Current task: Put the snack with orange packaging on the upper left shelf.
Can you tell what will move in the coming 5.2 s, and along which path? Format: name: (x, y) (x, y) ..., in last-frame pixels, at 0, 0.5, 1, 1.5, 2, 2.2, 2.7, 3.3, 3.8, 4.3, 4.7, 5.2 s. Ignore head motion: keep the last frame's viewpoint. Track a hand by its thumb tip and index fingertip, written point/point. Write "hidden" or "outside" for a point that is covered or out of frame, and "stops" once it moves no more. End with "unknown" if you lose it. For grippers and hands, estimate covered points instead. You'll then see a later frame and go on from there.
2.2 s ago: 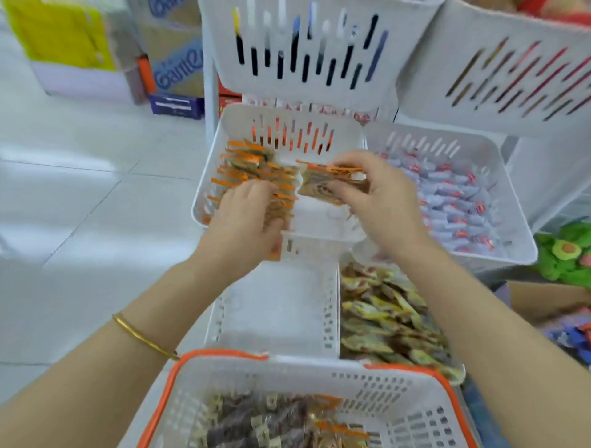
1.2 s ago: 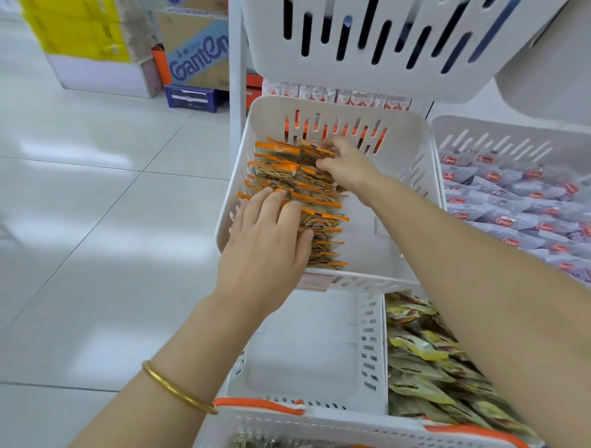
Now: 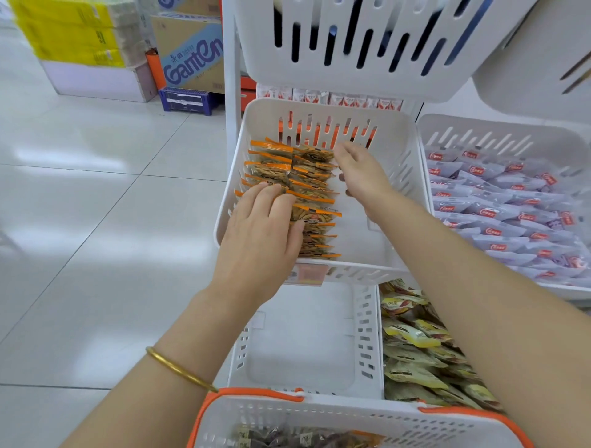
orange-edged snack packets, bunch 2: hidden outside outside outside outside outside outside (385, 240) (352, 259) hidden hidden hidden
left hand: (296, 219)/(288, 204) outside outside outside outside outside outside/(406, 343) (319, 265)/(295, 231) (325, 279)/(300, 244) (377, 415)/(373, 355) outside outside
right hand: (337, 142)/(338, 137) outside outside outside outside outside outside/(464, 410) (388, 216)/(385, 200) (362, 248)/(351, 252) (493, 415)/(448, 396) outside outside

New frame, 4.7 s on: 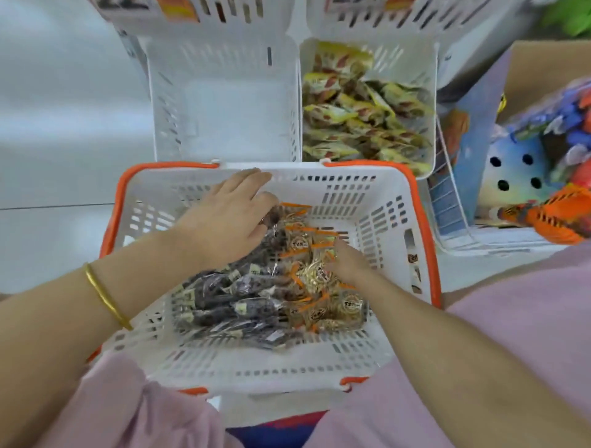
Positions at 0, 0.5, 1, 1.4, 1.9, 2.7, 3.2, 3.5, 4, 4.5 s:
orange-edged snack packets, bunch 3: (317, 274) (315, 271) (312, 219) (296, 196) (258, 22) outside outside outside outside outside
left hand: (256, 223)/(266, 199) (271, 218)/(281, 196) (310, 230)/(301, 194) (280, 162)/(288, 169) (270, 66)/(259, 6) outside outside outside (279, 212)/(276, 183) (283, 250)/(289, 218)
right hand: (324, 263)/(334, 240) (325, 266)/(331, 262) (319, 209)/(336, 196) (331, 180)/(329, 142) (272, 20)/outside outside outside outside (335, 224)/(336, 207) (347, 283)/(337, 248)

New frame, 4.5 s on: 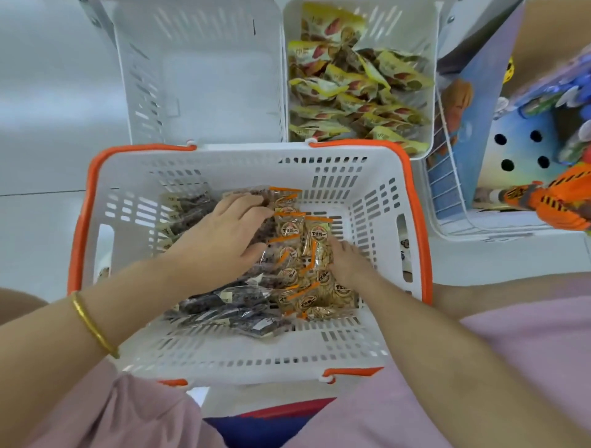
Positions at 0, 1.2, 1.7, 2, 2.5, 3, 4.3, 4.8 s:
orange-edged snack packets, bunch 4: (309, 288) (304, 288) (293, 192) (269, 158) (227, 20) outside outside outside
left hand: (263, 238)/(270, 203) (261, 230)/(268, 194) (299, 206)/(290, 162) (274, 180)/(261, 132) (229, 77)/(215, 18) outside (252, 202)/(260, 169) (251, 220)/(259, 197)
right hand: (339, 270)/(329, 233) (314, 286)/(306, 274) (305, 203)/(294, 146) (296, 157)/(308, 69) (233, 30)/outside outside (356, 203)/(338, 191) (324, 229)/(315, 203)

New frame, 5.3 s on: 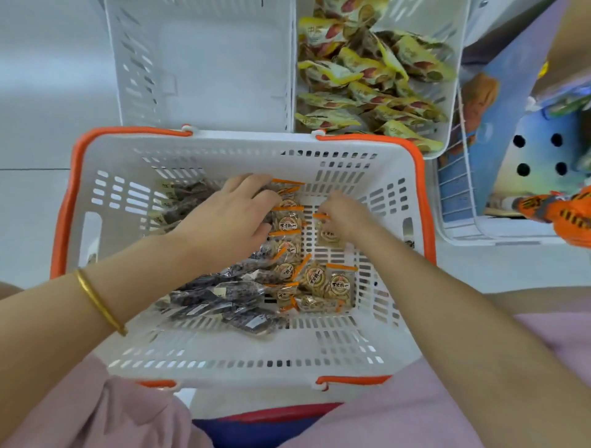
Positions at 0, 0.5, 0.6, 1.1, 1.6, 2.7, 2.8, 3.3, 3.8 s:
orange-edged snack packets, bunch 5: (329, 231) (307, 269) (310, 259) (311, 101) (263, 49) outside outside outside outside
left hand: (268, 215)/(280, 190) (262, 222)/(274, 197) (265, 212)/(274, 178) (220, 71)/(240, 73) (264, 65)/outside outside outside outside (267, 243)/(274, 214)
right hand: (325, 220)/(325, 220) (304, 272)/(307, 272) (308, 248)/(320, 247) (359, 86)/(370, 52) outside outside outside unknown

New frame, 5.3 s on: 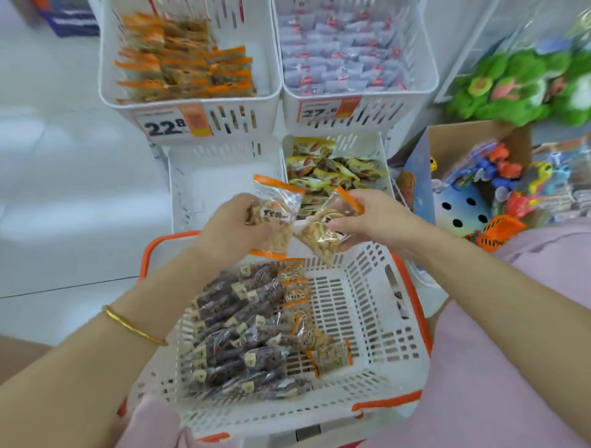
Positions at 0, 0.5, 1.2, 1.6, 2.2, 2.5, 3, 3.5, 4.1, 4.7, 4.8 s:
orange-edged snack packets, bunch 6: (305, 224) (291, 203) (228, 11) (217, 37) (224, 41) stops
orange-edged snack packets, bunch 7: (325, 351) (325, 351) (325, 351) (325, 351) (325, 351) (325, 351) (317, 352) (321, 296) (278, 187) (286, 170) (286, 170)
left hand: (278, 225)/(270, 213) (310, 219)/(288, 202) (207, 76)/(179, 32) (205, 76)/(196, 73) (211, 83)/(208, 77) (276, 266)/(277, 253) (276, 299)/(283, 280) (283, 272)/(275, 246) (256, 169)/(253, 159) (305, 198)/(282, 151) (293, 190)/(273, 143)
right hand: (325, 226)/(325, 216) (297, 184)/(303, 188) (252, 25)/(239, 4) (239, 28)/(229, 28) (258, 50)/(238, 12) (335, 290)/(329, 283) (320, 358)/(321, 333) (326, 296)/(332, 286) (302, 203)/(304, 189) (309, 142)/(302, 148) (313, 134)/(308, 147)

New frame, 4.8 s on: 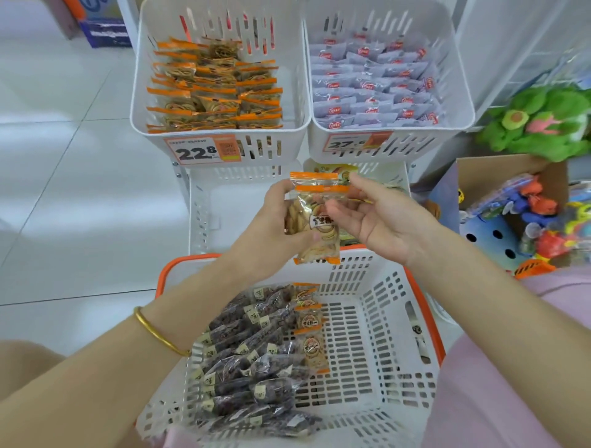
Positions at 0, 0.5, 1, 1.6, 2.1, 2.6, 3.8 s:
orange-edged snack packets, bunch 7: (317, 218) (303, 211) (257, 25) (254, 53) (249, 43) stops
orange-edged snack packets, bunch 8: (313, 344) (313, 344) (313, 344) (313, 344) (313, 344) (313, 344) (323, 282)
left hand: (320, 231)/(301, 180) (306, 232)/(301, 146) (249, 99)/(239, 70) (242, 110)/(236, 97) (242, 109)/(234, 99) (265, 245)/(264, 233) (324, 297)/(305, 250)
right hand: (344, 175)/(337, 186) (308, 211)/(309, 187) (278, 28)/(271, 18) (267, 49)/(260, 41) (254, 46)/(251, 17) (324, 280)/(311, 273) (318, 280)/(323, 267)

